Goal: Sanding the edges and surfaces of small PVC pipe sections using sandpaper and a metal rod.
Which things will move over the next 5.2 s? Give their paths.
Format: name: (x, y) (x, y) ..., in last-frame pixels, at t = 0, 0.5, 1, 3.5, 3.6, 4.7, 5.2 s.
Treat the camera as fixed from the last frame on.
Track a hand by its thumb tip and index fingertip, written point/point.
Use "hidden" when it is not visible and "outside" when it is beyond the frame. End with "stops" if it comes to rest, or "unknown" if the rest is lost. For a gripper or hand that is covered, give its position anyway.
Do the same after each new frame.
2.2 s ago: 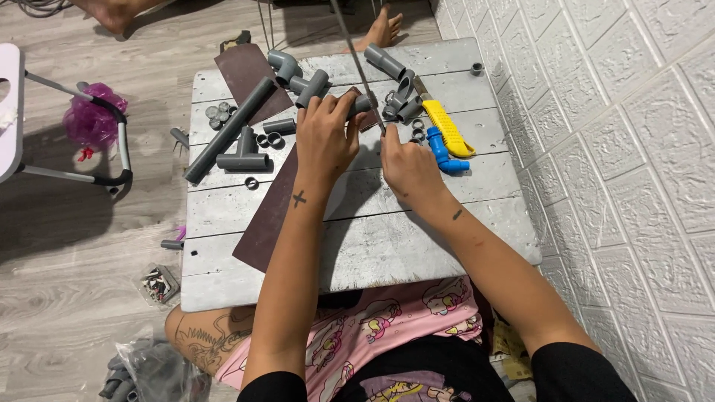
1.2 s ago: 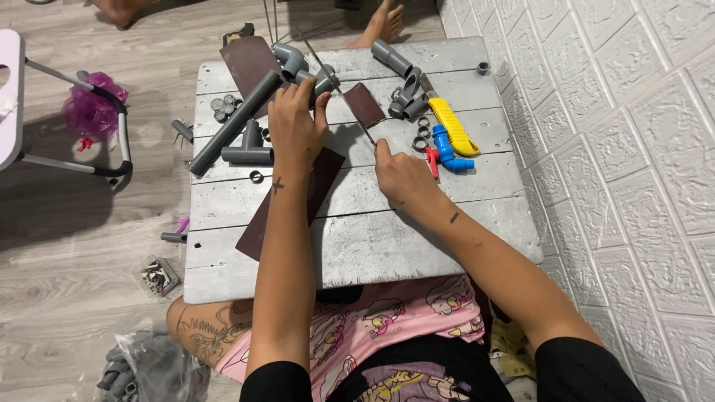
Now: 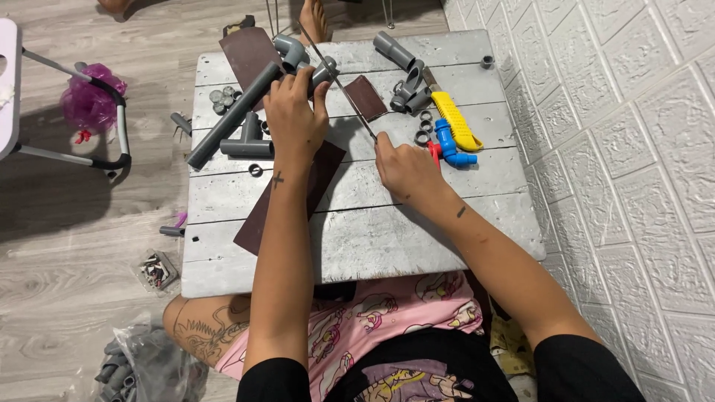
thin metal rod: (337, 82) (326, 85) hidden outside outside (336, 45) (325, 59)
short gray PVC pipe with angled end: (314, 80) (296, 80) (358, 113) (387, 80) (378, 94) (334, 81) (322, 90)
left hand: (325, 82)/(314, 70) (305, 79)/(295, 70) (363, 124)/(349, 83) unknown
right hand: (379, 149)/(387, 150) (381, 152)/(386, 150) (369, 121)/(376, 92) (397, 92)/(419, 94) (390, 102)/(412, 100) (389, 102)/(390, 99) (382, 112)/(387, 111)

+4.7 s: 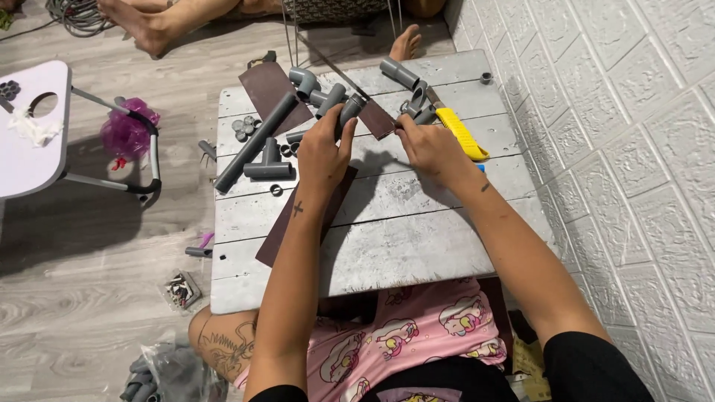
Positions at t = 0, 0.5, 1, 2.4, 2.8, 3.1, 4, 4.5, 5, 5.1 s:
thin metal rod: (347, 79) (338, 93) (332, 94) (324, 111) (324, 112) (311, 129) (322, 113) (324, 119) (319, 124) (319, 124)
short gray PVC pipe with angled end: (346, 114) (336, 122) (328, 121) (303, 118) (303, 121) (289, 124) (308, 119) (310, 123) (299, 123) (298, 124)
left hand: (355, 118)/(343, 108) (347, 118)/(335, 114) (340, 117)/(329, 115) (299, 113)/(300, 139) (297, 113)/(301, 140) (275, 116)/(283, 139) (289, 107)/(292, 132) (313, 130)/(304, 136) (301, 125)/(296, 141) (297, 128)/(293, 139)
right hand: (399, 130)/(401, 127) (393, 140)/(398, 138) (379, 153)/(390, 153) (362, 168)/(371, 176) (366, 173)/(368, 176) (365, 192)/(365, 192) (363, 165)/(365, 159) (379, 152)/(371, 151) (380, 161)/(372, 156) (378, 162)/(371, 159)

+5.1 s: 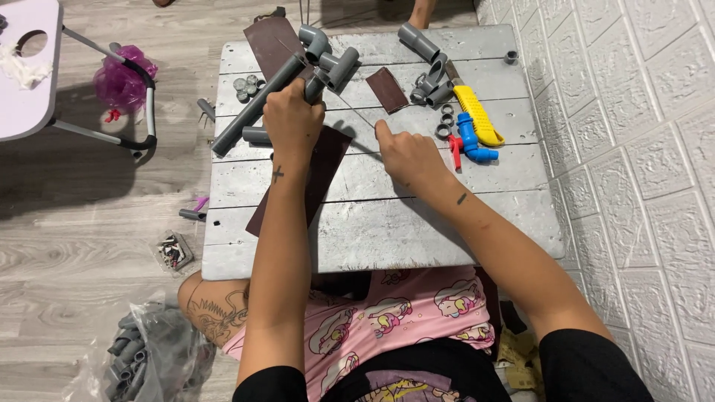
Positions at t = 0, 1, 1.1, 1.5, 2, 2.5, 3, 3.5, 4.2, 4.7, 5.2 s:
left hand: (311, 95)/(305, 106) (308, 103)/(309, 104) (314, 104)/(313, 105) (313, 105)/(313, 108) (301, 102)/(298, 101) (306, 108)/(307, 105) (318, 105)/(315, 104) (302, 104)/(301, 103) (316, 108)/(316, 106) (308, 110)/(307, 109) (316, 108)/(313, 106)

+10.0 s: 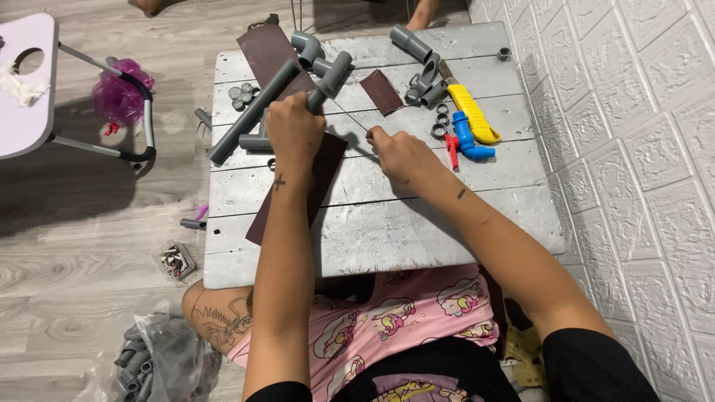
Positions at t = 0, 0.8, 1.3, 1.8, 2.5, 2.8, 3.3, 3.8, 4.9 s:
thin metal rod: (333, 102) (332, 94) (334, 95) (317, 75) (335, 88) (336, 100) (345, 93) (334, 105) (343, 97)
short gray PVC pipe with angled end: (315, 100) (327, 102) (326, 100) (323, 97) (329, 98) (304, 93) (335, 99) (297, 94) (337, 97)
left hand: (308, 109)/(306, 112) (317, 111)/(315, 113) (316, 107)/(314, 111) (312, 109)/(312, 111) (318, 108)/(315, 112) (302, 107)/(299, 108) (324, 111)/(322, 113) (298, 109)/(298, 108) (327, 107)/(326, 107)

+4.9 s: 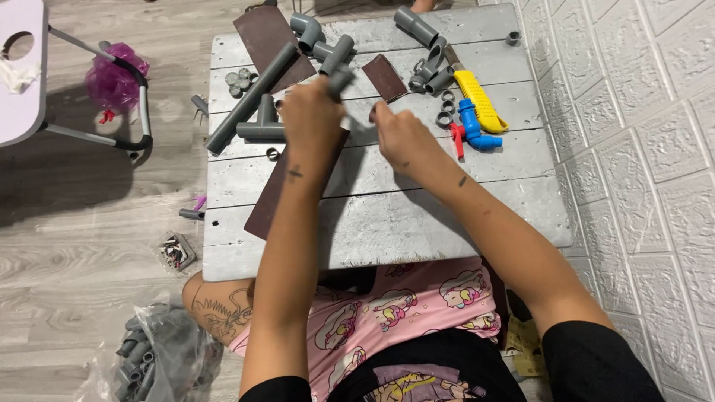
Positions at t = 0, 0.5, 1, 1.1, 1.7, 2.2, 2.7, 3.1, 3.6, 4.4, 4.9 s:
thin metal rod: (341, 85) (338, 105) (339, 55) (331, 27) (315, 7) (319, 3) (337, 72) (332, 43) (322, 47) (314, 86) (322, 86)
short gray PVC pipe with angled end: (335, 85) (287, 73) (325, 53) (321, 31) outside (319, 23) (305, 27) (335, 62) (344, 86) (298, 83) (307, 82)
left hand: (325, 95)/(324, 95) (278, 89)/(276, 89) (308, 61)/(303, 54) (308, 39)/(301, 27) outside/(278, 6) (297, 24)/(299, 29) (283, 34)/(287, 37) (321, 62)/(321, 76) (340, 88)/(332, 99) (302, 90)/(299, 94) (307, 93)/(304, 98)
right hand: (380, 123)/(379, 120) (378, 150)/(389, 159) (347, 97)/(351, 90) (346, 77)/(347, 75) (330, 67)/(329, 62) (340, 64)/(337, 56) (364, 134)/(369, 143) (361, 94)/(376, 104) (374, 115)/(381, 118) (382, 132)/(380, 134) (374, 128)/(381, 134)

